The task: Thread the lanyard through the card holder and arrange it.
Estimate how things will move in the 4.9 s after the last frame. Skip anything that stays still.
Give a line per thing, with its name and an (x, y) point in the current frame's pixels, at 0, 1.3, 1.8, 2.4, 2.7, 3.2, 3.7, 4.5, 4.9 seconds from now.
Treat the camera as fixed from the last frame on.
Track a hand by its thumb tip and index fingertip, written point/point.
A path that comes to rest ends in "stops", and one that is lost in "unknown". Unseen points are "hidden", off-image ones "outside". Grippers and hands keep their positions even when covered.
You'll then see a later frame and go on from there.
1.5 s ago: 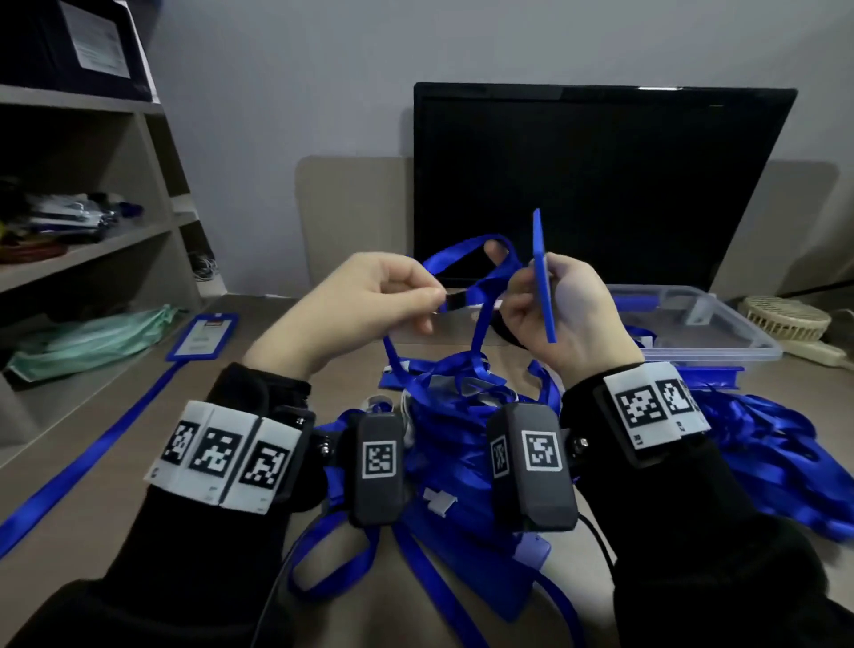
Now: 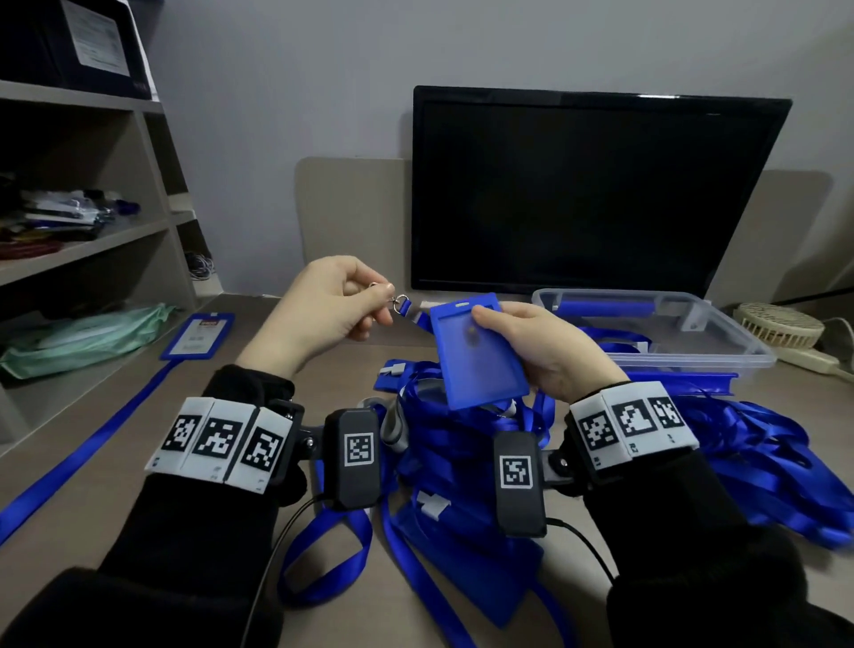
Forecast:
blue lanyard with metal clip: (418, 317) (421, 309) (421, 305) (426, 299) (428, 297) (442, 284) (453, 294) (459, 293) (460, 289)
left hand: (391, 284)/(390, 289) (412, 293)/(427, 304) (416, 303)/(424, 291) (419, 299)/(433, 282) (420, 295)/(436, 281) (446, 293)/(450, 268) (454, 297)/(456, 277) (440, 295)/(468, 278) (432, 321)/(471, 280)
right hand: (469, 308)/(460, 322) (449, 313)/(446, 328) (452, 312)/(454, 324) (448, 316)/(433, 319) (450, 309)/(432, 317) (460, 300)/(444, 311) (467, 301)/(450, 307) (474, 299)/(459, 311) (472, 305)/(463, 308)

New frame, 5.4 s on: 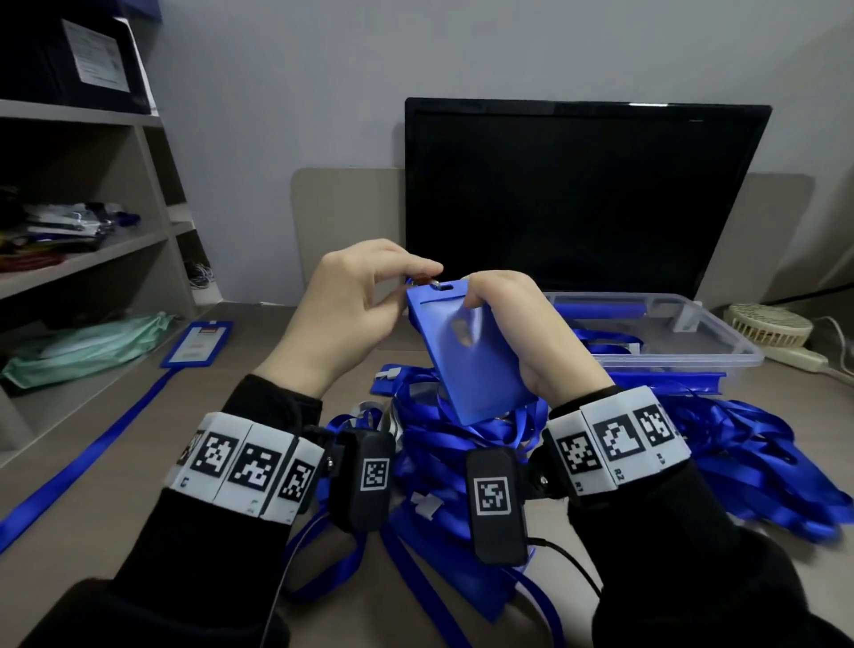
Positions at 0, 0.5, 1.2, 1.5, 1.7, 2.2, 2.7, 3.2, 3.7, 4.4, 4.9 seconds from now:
empty blue card holder: (468, 350) (360, 219) outside (312, 162) (376, 199) (470, 125) (268, 164) (99, 196) (242, 300) (243, 359) (253, 339)
blue lanyard with metal clip: (430, 283) (287, 327) outside (166, 345) (282, 371) (420, 360) (155, 365) outside (35, 434) (67, 481) (53, 497)
left hand: (402, 292)/(440, 263) (328, 197)/(323, 131) (150, 250)/(181, 277) (226, 208)/(259, 218) (287, 156)/(323, 160) (443, 392)/(447, 398) (260, 256)/(275, 215) (123, 305)/(130, 268) (121, 398)/(157, 342) (123, 453)/(186, 405) (92, 509)/(150, 483)
right hand: (463, 310)/(486, 313) (389, 223)/(365, 232) (20, 11)/outside (302, 208)/(281, 215) (381, 232)/(341, 250) (486, 165)/(467, 171) (279, 204)/(248, 206) (106, 208)/(85, 218) (244, 307)/(245, 313) (219, 355)/(232, 359) (215, 360)/(233, 358)

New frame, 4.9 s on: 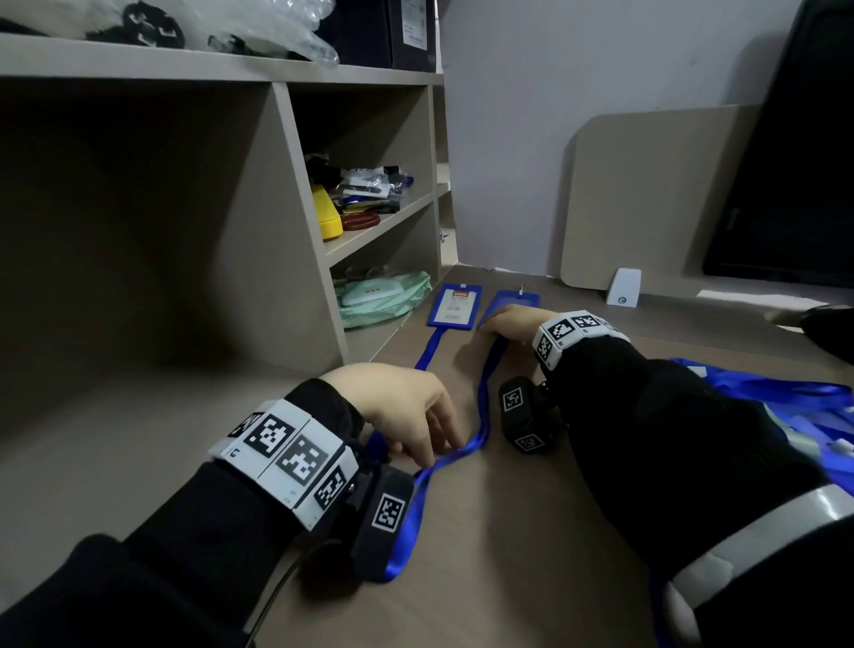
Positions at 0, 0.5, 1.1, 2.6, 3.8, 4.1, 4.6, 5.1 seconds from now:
blue lanyard with metal clip: (447, 457) (508, 494) hidden (828, 623) stops
blue card holder with ID insert: hidden hidden hidden hidden hidden (777, 418) outside outside
grey lanyard: hidden hidden hidden outside outside outside outside (840, 415)
left hand: (428, 460)/(461, 444) (476, 465)/(475, 434) (663, 440)/(648, 394) outside outside outside outside outside
right hand: (482, 326)/(490, 326) (504, 324)/(506, 333) (668, 339)/(659, 345) outside (810, 420)/(792, 376) (792, 406)/(771, 400) outside outside

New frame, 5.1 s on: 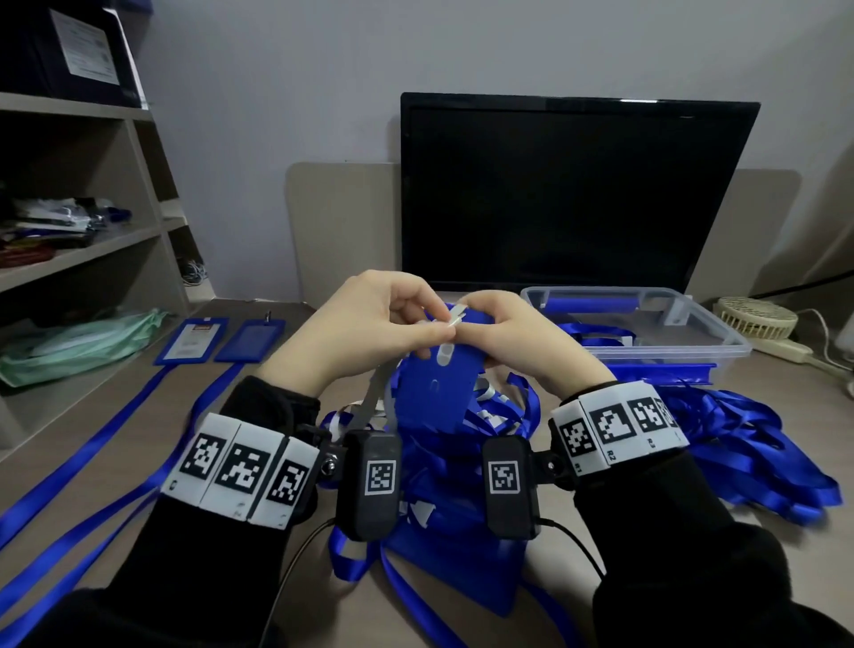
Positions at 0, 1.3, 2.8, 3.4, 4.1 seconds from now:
blue card holder with ID insert: (438, 378) (424, 318) (524, 219) (703, 276) (735, 271)
grey lanyard: (380, 377) (364, 264) (526, 298) (641, 277) (685, 330)
left hand: (456, 328)/(453, 321) (401, 218)/(394, 226) (532, 342)/(544, 327) (604, 239)/(598, 244) (673, 317)/(679, 317)
right hand: (440, 324)/(436, 323) (447, 282)/(423, 302) (571, 221)/(519, 224) (744, 278)/(698, 270) (780, 277)/(734, 271)

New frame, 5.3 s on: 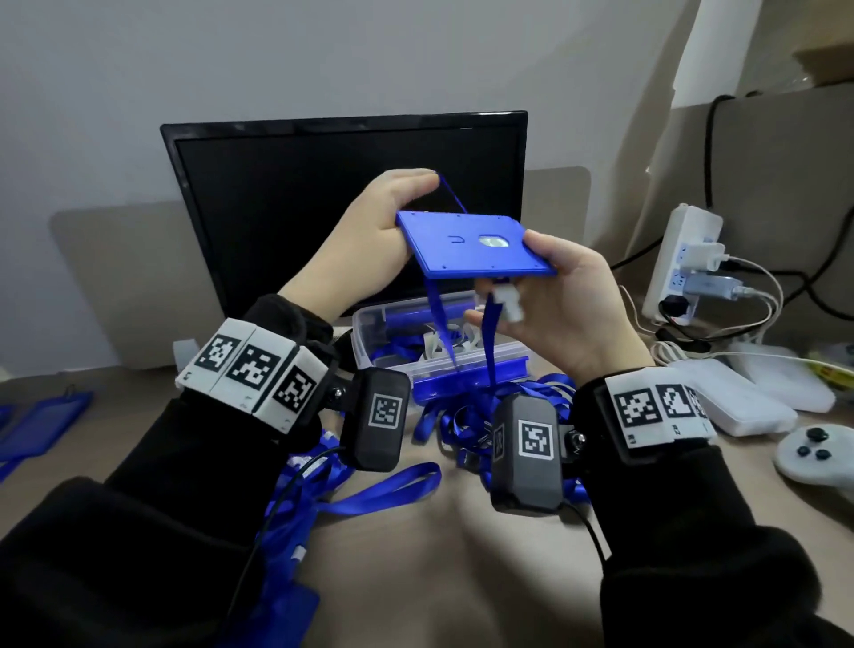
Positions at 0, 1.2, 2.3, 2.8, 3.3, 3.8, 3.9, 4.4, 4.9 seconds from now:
blue card holder with ID insert: (474, 244) (481, 155) (471, 281) (476, 270) (465, 282) (290, 304) (262, 309) (207, 315) (262, 347)
blue lanyard with white clip: (460, 307) (420, 280) (401, 322) (471, 361) (378, 305) (249, 346) (225, 371) (210, 389) (171, 396)
left hand: (425, 216)/(432, 178) (382, 178)/(422, 188) (351, 306)/(375, 307) (448, 396)/(446, 415) (334, 287)/(354, 300) (218, 340)/(217, 315) (209, 362)/(218, 340) (221, 378)/(201, 360) (146, 361)/(137, 349)
right hand: (518, 239)/(484, 242) (540, 168)/(515, 171) (503, 291)/(497, 296) (516, 277)/(513, 281) (506, 276)/(495, 292) (328, 294)/(291, 300) (297, 299)/(260, 307) (248, 301)/(209, 312) (262, 308)/(264, 326)

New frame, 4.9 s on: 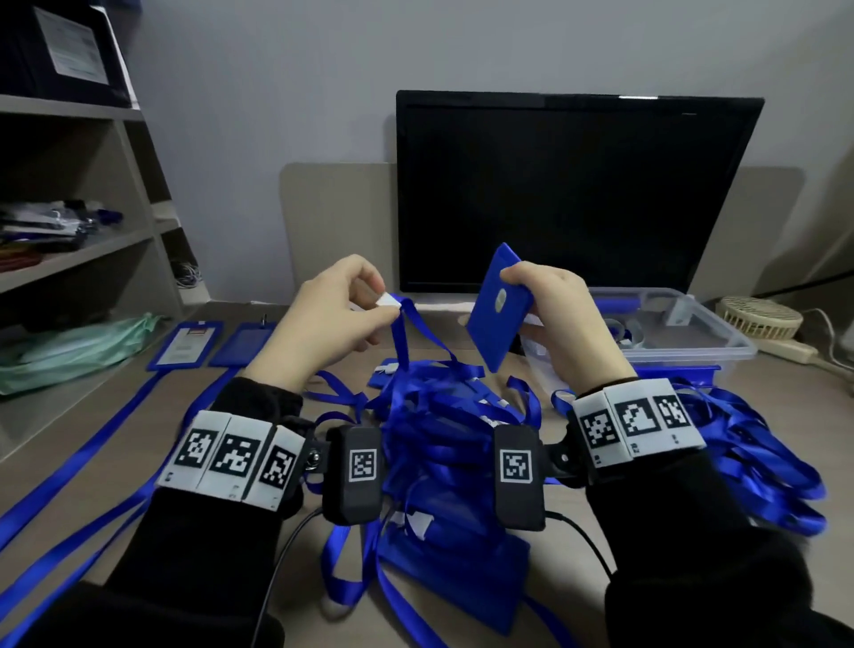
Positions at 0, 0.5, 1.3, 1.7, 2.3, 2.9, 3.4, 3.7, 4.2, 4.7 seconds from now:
blue card holder with ID insert: (499, 307) (503, 327) (474, 353) (480, 360) (476, 360) (474, 355) (434, 269) (395, 219) (273, 118) (273, 295)
blue lanyard with white clip: (407, 337) (424, 340) (420, 328) (429, 322) (432, 312) (440, 304) (408, 363) (366, 359) (165, 370) (122, 457)
left hand: (394, 302)/(386, 290) (411, 298)/(421, 291) (419, 323)/(426, 306) (422, 315)/(432, 307) (432, 310)/(442, 310) (435, 297)/(454, 281) (414, 233)/(423, 219) (383, 207)/(399, 200) (218, 237)/(257, 224) (96, 495)/(136, 489)
right hand: (503, 271)/(508, 288) (477, 254)/(463, 296) (448, 308)/(440, 303) (452, 312)/(449, 313) (453, 316)/(444, 317) (454, 303)/(442, 306) (459, 267)/(453, 259) (429, 232)/(420, 231) (313, 158)/(304, 161) (293, 317)/(289, 318)

